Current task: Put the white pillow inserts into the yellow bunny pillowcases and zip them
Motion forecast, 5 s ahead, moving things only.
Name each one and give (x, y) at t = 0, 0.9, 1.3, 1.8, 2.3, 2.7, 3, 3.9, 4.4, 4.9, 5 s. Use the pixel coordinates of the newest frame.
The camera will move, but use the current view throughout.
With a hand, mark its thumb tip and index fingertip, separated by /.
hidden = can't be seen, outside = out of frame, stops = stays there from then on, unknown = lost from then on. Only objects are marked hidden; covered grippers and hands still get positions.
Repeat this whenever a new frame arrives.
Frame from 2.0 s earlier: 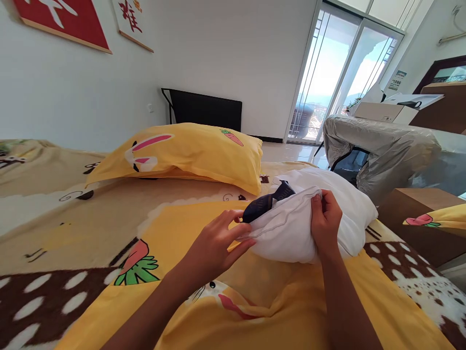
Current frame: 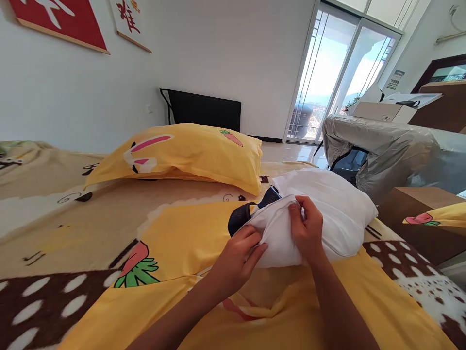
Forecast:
white pillow insert: (312, 216) (310, 216) (311, 216) (310, 218) (297, 214) (298, 213) (298, 213) (311, 216) (340, 236) (379, 262) (360, 274)
left hand: (265, 243)/(260, 254) (253, 235)/(250, 236) (249, 243)/(239, 243) (259, 239)/(260, 243) (241, 217)/(236, 230) (236, 213)/(233, 226) (236, 213)/(234, 222) (252, 249)/(246, 214) (223, 232)/(226, 228) (242, 265)/(253, 259) (244, 260)/(252, 249)
right hand: (292, 205)/(289, 207) (313, 200)/(312, 201) (284, 212)/(283, 213) (256, 231)/(249, 236) (299, 241)/(281, 219) (287, 228)/(283, 231) (275, 224)/(264, 212) (277, 213)/(282, 223) unknown

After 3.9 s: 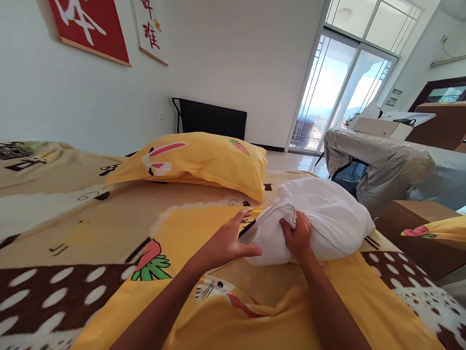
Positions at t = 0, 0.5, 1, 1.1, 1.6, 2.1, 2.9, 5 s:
white pillow insert: (313, 220) (339, 238) (372, 261) (356, 273) (342, 280) (335, 282) (341, 288) (372, 290)
yellow bunny pillowcase: (255, 295) (255, 295) (258, 300) (255, 300) (237, 308) (232, 311) (205, 310) (211, 301)
left hand: (261, 246)/(255, 216) (236, 230)/(237, 227) (247, 265)/(257, 260) (248, 261)/(256, 252) (252, 246)/(255, 244) (251, 246)/(256, 237) (232, 235)/(253, 229) (239, 232)/(232, 243)

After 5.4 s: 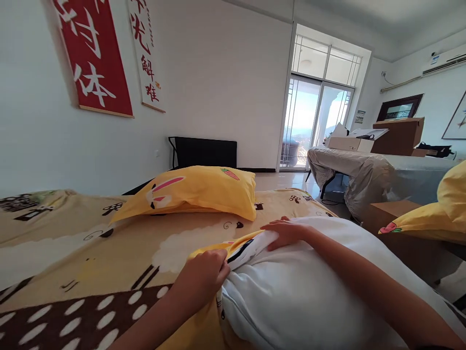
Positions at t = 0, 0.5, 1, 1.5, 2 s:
white pillow insert: (328, 287) (332, 268) (325, 273) (327, 271) (322, 272)
yellow bunny pillowcase: (204, 306) (212, 287) (215, 278) (211, 289) (217, 265)
left hand: (221, 262)/(219, 275) (247, 228)/(248, 226) (248, 242)/(252, 235) (239, 236)/(240, 236) (231, 271)/(233, 270)
right hand: (264, 248)/(258, 231) (260, 262)/(247, 255) (257, 239)/(256, 235) (242, 271)/(241, 266) (261, 284)/(249, 285)

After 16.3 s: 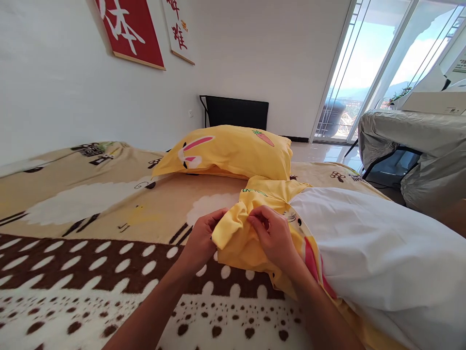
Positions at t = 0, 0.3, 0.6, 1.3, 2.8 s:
left hand: (239, 236)/(241, 219) (240, 238)/(245, 222) (237, 228)/(239, 219) (243, 229)/(233, 223) (243, 217)/(239, 224)
right hand: (251, 218)/(250, 223) (258, 212)/(256, 217) (243, 228)/(239, 227) (241, 226)/(243, 230) (242, 224)/(239, 229)

